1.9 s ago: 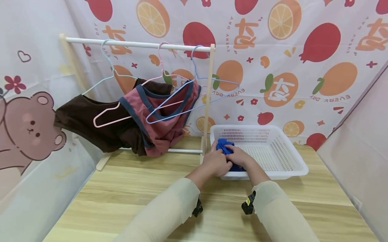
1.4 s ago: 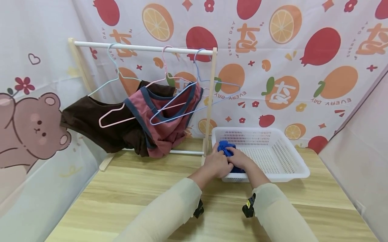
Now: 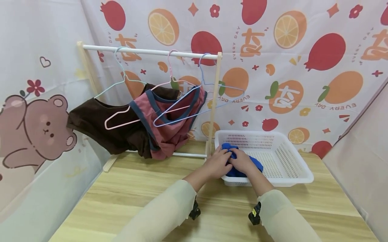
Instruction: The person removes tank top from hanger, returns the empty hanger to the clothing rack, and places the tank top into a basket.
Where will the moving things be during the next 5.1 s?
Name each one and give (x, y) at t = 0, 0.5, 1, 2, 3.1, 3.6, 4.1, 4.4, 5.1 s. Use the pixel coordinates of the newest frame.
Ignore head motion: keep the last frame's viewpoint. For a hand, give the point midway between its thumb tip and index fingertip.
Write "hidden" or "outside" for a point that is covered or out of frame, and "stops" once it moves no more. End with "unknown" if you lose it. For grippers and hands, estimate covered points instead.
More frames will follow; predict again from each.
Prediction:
pink tank top with dark trim: (170, 122) (170, 122) (170, 122) (170, 122) (170, 122) (179, 129) (177, 129) (176, 128) (175, 124)
pink hanger: (164, 105) (164, 105) (164, 105) (164, 105) (172, 95) (173, 97) (173, 97) (172, 97) (164, 93)
left hand: (222, 159) (212, 151) (198, 139) (167, 94) (163, 81) (164, 85) (164, 85) (164, 83) (156, 71)
right hand: (219, 154) (218, 142) (205, 107) stops

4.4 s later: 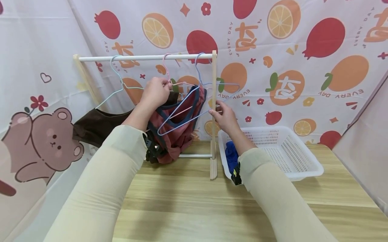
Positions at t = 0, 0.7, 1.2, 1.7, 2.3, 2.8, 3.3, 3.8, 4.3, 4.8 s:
pink tank top with dark trim: (174, 128) (172, 123) (170, 124) (170, 131) (171, 142) (171, 145) (175, 143) (171, 148) (170, 148) (177, 146)
pink hanger: (171, 97) (162, 94) (160, 102) (159, 115) (162, 136) (165, 143) (170, 143) (161, 146) (158, 147) (169, 145)
left hand: (161, 85) (151, 74) (147, 84) (143, 101) (142, 125) (146, 132) (155, 133) (143, 139) (141, 140) (154, 137)
right hand: (201, 105) (202, 105) (201, 103) (201, 101) (201, 101) (201, 100) (201, 100) (204, 101) (200, 111) (188, 133)

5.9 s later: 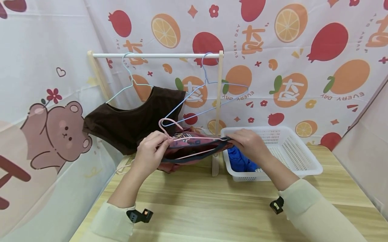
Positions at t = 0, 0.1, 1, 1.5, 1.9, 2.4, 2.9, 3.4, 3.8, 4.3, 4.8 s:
pink tank top with dark trim: (189, 149) (190, 149) (192, 145) (192, 145) (193, 145) (193, 149) (193, 151) (195, 151) (194, 153) (195, 155) (193, 159)
pink hanger: (176, 149) (176, 148) (176, 144) (177, 144) (177, 144) (184, 142) (187, 140) (193, 136) (193, 133) (192, 128) (194, 128)
left hand: (161, 143) (160, 142) (158, 134) (159, 135) (160, 134) (165, 133) (171, 131) (175, 126) (173, 125) stops
right hand: (217, 141) (219, 139) (228, 125) (229, 126) (230, 126) (216, 131) (205, 138) (197, 145) (192, 150) (200, 146) (180, 149)

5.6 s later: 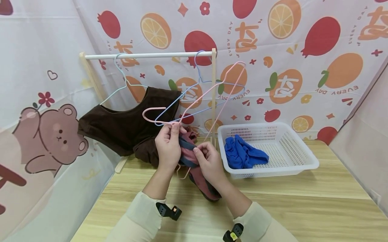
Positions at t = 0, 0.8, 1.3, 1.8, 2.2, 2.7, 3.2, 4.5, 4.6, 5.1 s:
pink hanger: (192, 128) (192, 128) (188, 126) (182, 120) (170, 111) (158, 107) (138, 114) (143, 100) (146, 97) (156, 96)
left hand: (169, 124) (169, 124) (165, 122) (156, 119) (142, 115) (129, 114) (107, 118) (131, 81) (135, 78) (144, 77)
right hand: (185, 150) (180, 155) (179, 159) (179, 162) (179, 167) (184, 165) (188, 158) (183, 176) (183, 176) (190, 185)

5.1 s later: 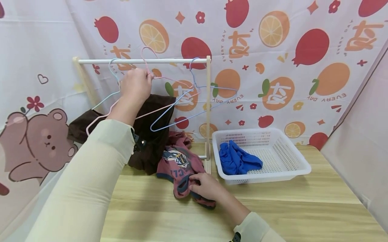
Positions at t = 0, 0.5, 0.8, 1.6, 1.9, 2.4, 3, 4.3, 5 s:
pink tank top with dark trim: (181, 167) (181, 166) (181, 167) (182, 165) (183, 159) (189, 155) (189, 163) (205, 177) (206, 164)
pink hanger: (152, 96) (155, 104) (155, 104) (148, 105) stops
left hand: (140, 77) (144, 89) (145, 86) (163, 160) (165, 163) (176, 144) (186, 139) (200, 153) (180, 139)
right hand: (179, 184) (177, 179) (175, 178) (173, 178) (175, 171) (175, 183) (184, 170) (191, 160) (193, 149)

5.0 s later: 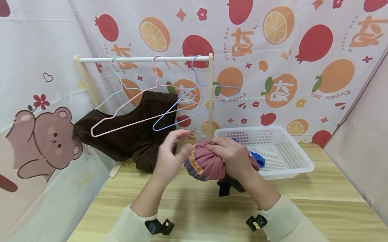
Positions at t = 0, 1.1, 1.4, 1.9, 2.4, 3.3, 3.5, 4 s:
pink tank top with dark trim: (211, 163) (221, 157) (221, 157) (213, 153) (218, 152) (226, 154) (231, 149) (252, 135)
left hand: (185, 138) (213, 150) (210, 149) (201, 148) (199, 148) (206, 149) (211, 146) (228, 154)
right hand: (197, 148) (217, 142) (223, 145) (213, 152) (202, 156) (216, 157) (222, 153) (244, 133)

